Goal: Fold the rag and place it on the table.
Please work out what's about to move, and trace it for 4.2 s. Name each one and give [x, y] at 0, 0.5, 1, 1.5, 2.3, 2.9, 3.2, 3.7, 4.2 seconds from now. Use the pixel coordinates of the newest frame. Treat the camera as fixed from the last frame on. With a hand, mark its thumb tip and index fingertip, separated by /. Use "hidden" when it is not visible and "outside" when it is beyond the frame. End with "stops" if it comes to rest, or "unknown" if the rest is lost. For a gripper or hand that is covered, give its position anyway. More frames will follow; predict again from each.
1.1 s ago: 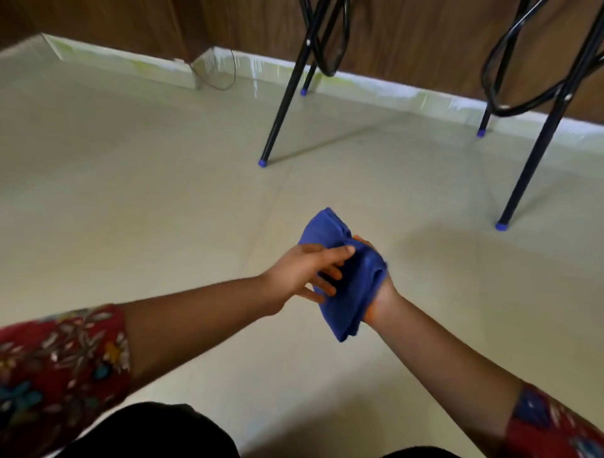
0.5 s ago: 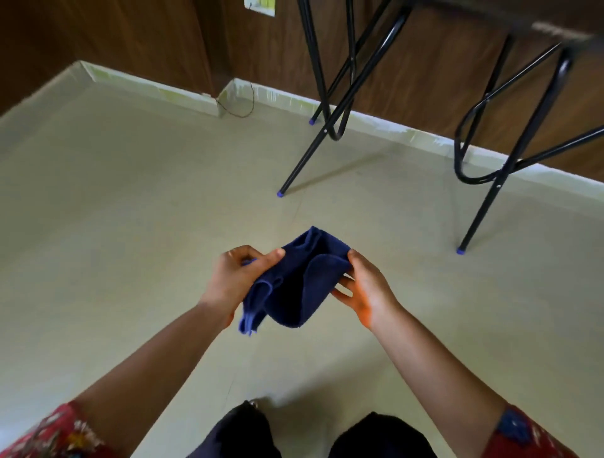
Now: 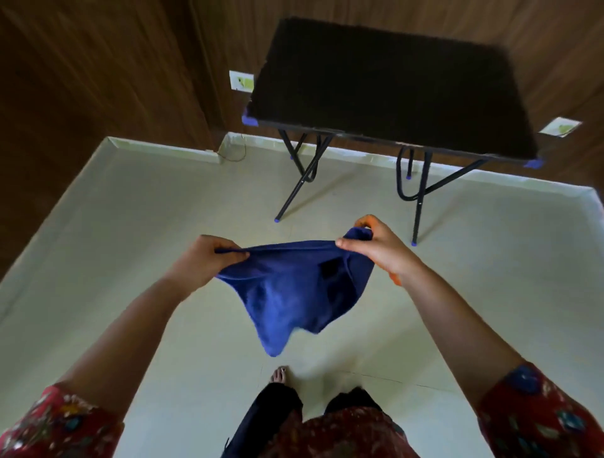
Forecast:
blue rag: [294, 286] [320, 250] [329, 286] [324, 244] [350, 199] [327, 264] [329, 242] [340, 247] [353, 274]
left hand: [248, 255]/[248, 261] [271, 180]/[274, 195] [260, 198]/[270, 206] [241, 170]/[242, 169] [245, 137]/[254, 134] [261, 183]/[252, 181] [278, 224]/[290, 206] [255, 184]/[265, 194] [264, 203]/[274, 222]
right hand: [335, 241]/[348, 233] [421, 253]/[417, 257] [470, 221]/[418, 230] [437, 238]/[437, 231] [460, 207]/[461, 196] [422, 251]/[421, 237] [421, 244]/[422, 224] [471, 224]/[443, 232] [466, 242]/[437, 259]

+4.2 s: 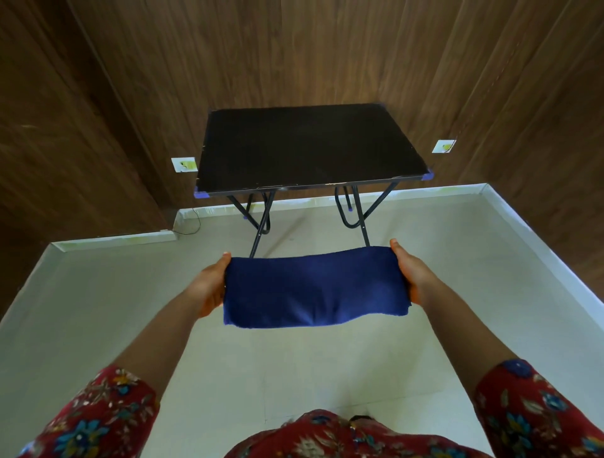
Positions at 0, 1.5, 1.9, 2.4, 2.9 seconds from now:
blue rag: [316, 288] [297, 180] [297, 164] [299, 153] [300, 153]
left hand: [231, 252]/[243, 266] [274, 184]/[275, 168] [285, 171]/[278, 153] [287, 161]/[283, 143] [285, 150]/[278, 147]
right hand: [387, 239]/[373, 258] [313, 177]/[320, 159] [314, 168]/[312, 150] [315, 155]/[312, 140] [317, 151]/[319, 142]

